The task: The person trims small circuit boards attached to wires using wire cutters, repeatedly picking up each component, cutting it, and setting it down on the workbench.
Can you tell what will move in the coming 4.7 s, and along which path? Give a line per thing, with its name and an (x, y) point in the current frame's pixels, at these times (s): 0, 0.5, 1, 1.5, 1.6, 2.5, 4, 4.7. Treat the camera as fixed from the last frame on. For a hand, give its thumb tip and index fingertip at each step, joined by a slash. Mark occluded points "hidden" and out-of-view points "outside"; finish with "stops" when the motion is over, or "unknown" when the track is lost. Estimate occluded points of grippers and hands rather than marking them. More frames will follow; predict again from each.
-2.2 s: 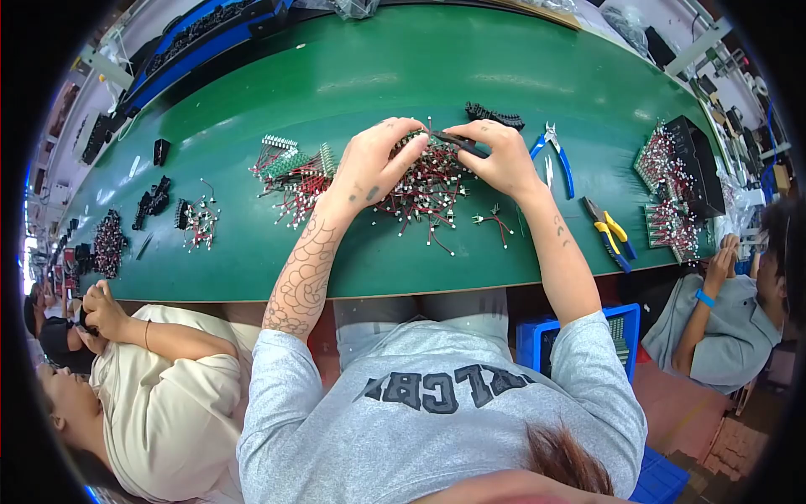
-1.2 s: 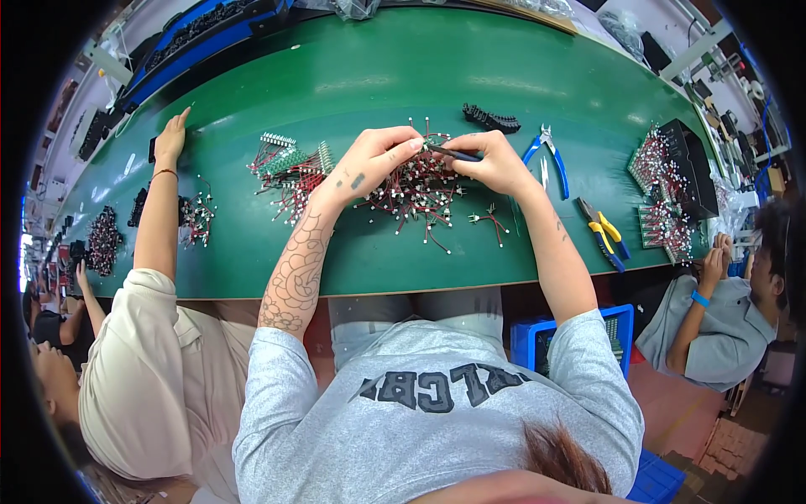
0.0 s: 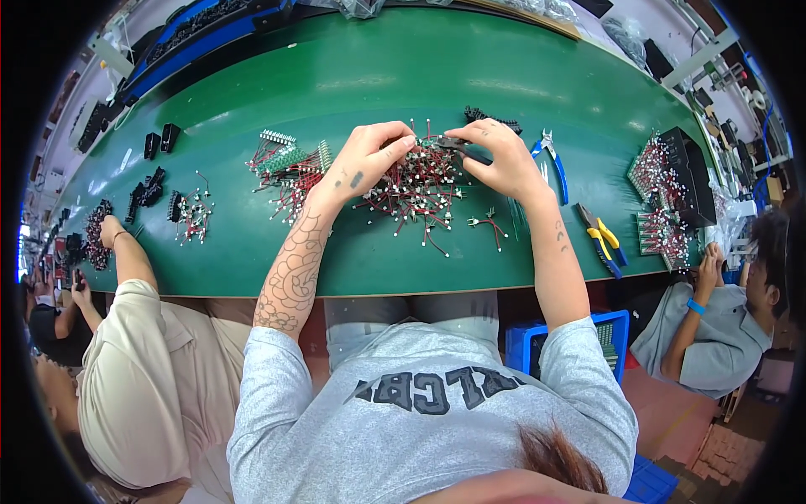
circuit board strip with red wires: (407, 146) (413, 150) (415, 151) (418, 153) (418, 153) (405, 146) (418, 148) (420, 156)
left hand: (410, 141)/(409, 152) (415, 139)/(426, 152) (418, 140)/(423, 151) (421, 146)/(424, 163) (420, 144)/(425, 162) (408, 131)/(419, 148) (421, 146)/(426, 140) (418, 146)/(420, 148)
right hand: (472, 160)/(453, 135) (470, 156)/(450, 129) (468, 161)/(450, 139) (459, 169)/(444, 151) (456, 170)/(441, 152) (461, 160)/(446, 137) (462, 160)/(451, 141) (452, 172)/(439, 160)

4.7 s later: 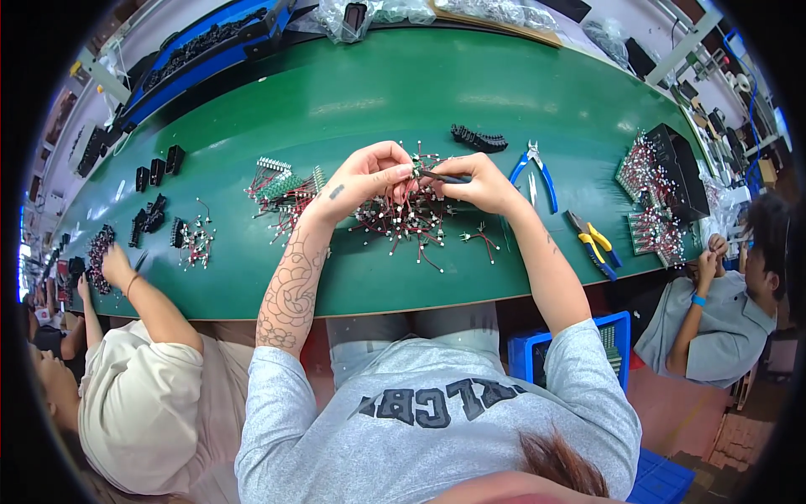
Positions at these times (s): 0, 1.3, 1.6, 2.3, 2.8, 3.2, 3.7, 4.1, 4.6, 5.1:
black wire cutters: (445, 178) (449, 171) (444, 170) (443, 168) (444, 171) (448, 166) (446, 165) (445, 167) (449, 172) (454, 158)
circuit board strip with red wires: (409, 175) (399, 169) (400, 171) (407, 168) (407, 170) (394, 163) (406, 164) (407, 166) (410, 171) (401, 163)
left hand: (407, 166)/(408, 167) (408, 167)/(415, 159) (413, 177)/(411, 172) (407, 162)/(413, 156) (408, 164)/(413, 160) (393, 152)/(399, 149) (405, 161)/(409, 158) (411, 166)/(413, 163) (412, 170)/(415, 168) (402, 153)/(405, 148)
right hand: (441, 188)/(429, 177) (456, 182)/(441, 162) (451, 179)/(436, 159) (455, 177)/(437, 156) (449, 180)/(437, 163) (457, 176)/(445, 156) (451, 173)/(439, 154) (450, 174)/(439, 157) (452, 187)/(438, 171) (458, 166)/(444, 145)

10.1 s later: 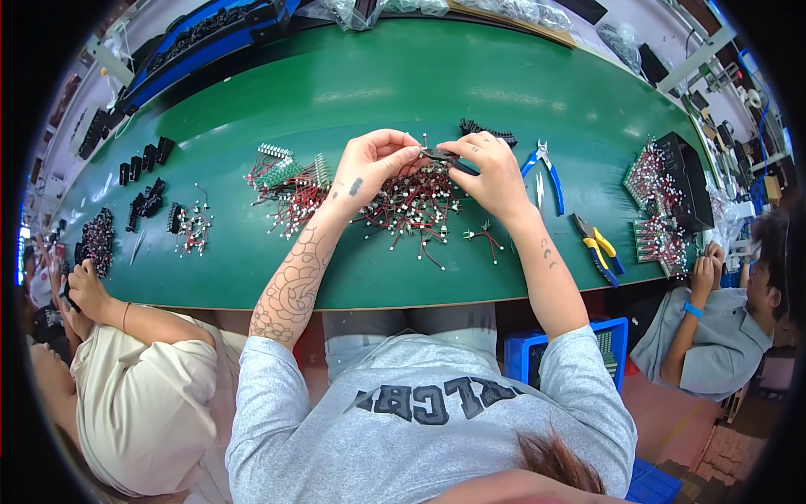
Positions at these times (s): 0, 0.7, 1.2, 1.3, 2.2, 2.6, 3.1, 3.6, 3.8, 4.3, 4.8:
black wire cutters: (448, 160) (450, 162) (450, 161) (449, 161) (460, 155) (460, 152) (464, 155) (463, 155) (462, 154) (449, 162) (441, 164)
circuit board strip with red wires: (273, 156) (273, 156) (273, 156) (273, 156) (273, 156) (261, 159) (289, 102) (385, 148) (398, 162) stops
right hand: (452, 167)/(446, 148) (450, 173)/(441, 157) (451, 172)/(440, 158) (450, 174)/(438, 163) (462, 162)/(449, 146) (461, 164)/(448, 141) (460, 163)/(448, 140) (455, 162)/(447, 140) (457, 163)/(450, 142) (451, 172)/(441, 154) (448, 174)/(436, 153)

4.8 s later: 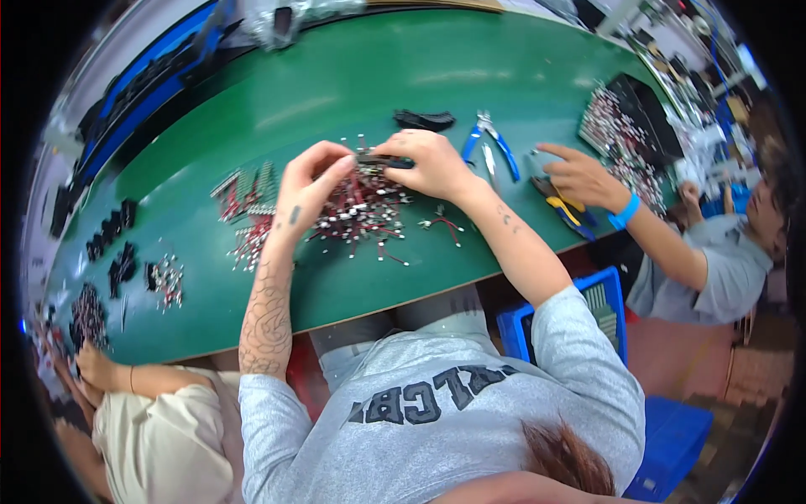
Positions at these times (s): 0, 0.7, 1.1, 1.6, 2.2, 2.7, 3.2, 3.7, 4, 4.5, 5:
black wire cutters: (384, 161) (388, 165) (395, 167) (402, 171) (401, 172) (402, 156) (396, 162) (394, 161) (396, 157) (389, 160) (391, 162)
circuit board strip with red wires: (340, 171) (346, 172) (357, 173) (356, 179) (343, 175) (331, 171) (354, 174) (352, 172) (343, 169) (349, 168) (343, 171)
left hand: (347, 163)/(352, 162) (356, 168)/(355, 172) (359, 171)/(355, 172) (367, 176)/(362, 178) unknown
right hand: (394, 169)/(377, 152) (394, 172)/(383, 157) (396, 179)/(383, 163) (396, 183)/(385, 169) (397, 186)/(383, 176) (402, 169)/(389, 155) (399, 173)/(384, 163) (397, 174)/(382, 164) (399, 167)/(387, 151) (390, 168)/(383, 154) (389, 169)/(384, 152)

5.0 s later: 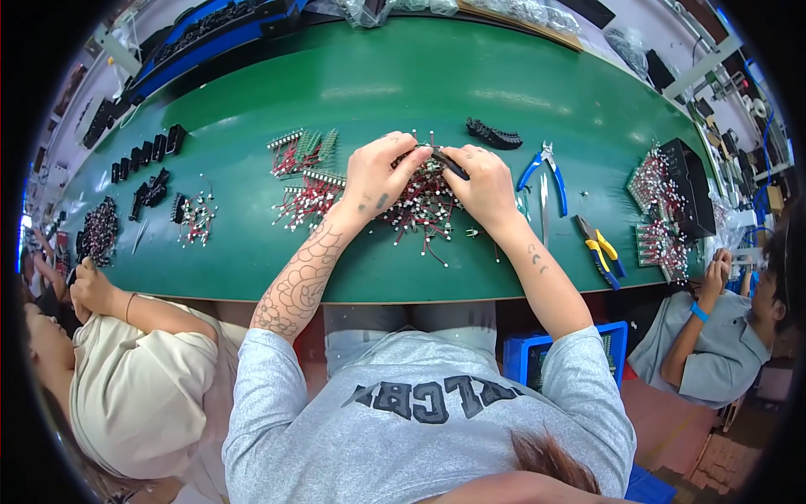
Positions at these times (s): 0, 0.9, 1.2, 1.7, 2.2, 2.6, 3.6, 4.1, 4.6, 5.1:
black wire cutters: (450, 164) (463, 153) (477, 143) (472, 145) (469, 145) (467, 146) (464, 149) (483, 136) (463, 145) (459, 152)
circuit board strip with red wires: (409, 157) (405, 163) (393, 153) (397, 161) (389, 146) (379, 149) (400, 173) (399, 174) (400, 165) (408, 182)
left hand: (422, 152)/(413, 156) (419, 157)/(413, 152) (414, 153)/(408, 149) (414, 158)/(411, 154) (411, 147)/(410, 146) (403, 149)/(405, 138) (404, 176)/(402, 171) (407, 176)/(409, 171) (404, 169)/(408, 161) (414, 187)/(421, 179)
right hand: (446, 170)/(445, 152) (467, 159)/(461, 138) (479, 153)/(467, 127) (471, 156)/(467, 134) (468, 155)/(465, 133) (465, 156)/(462, 136) (462, 159)/(458, 138) (465, 145)/(460, 135) (444, 158)/(445, 154) (445, 165)/(445, 155)

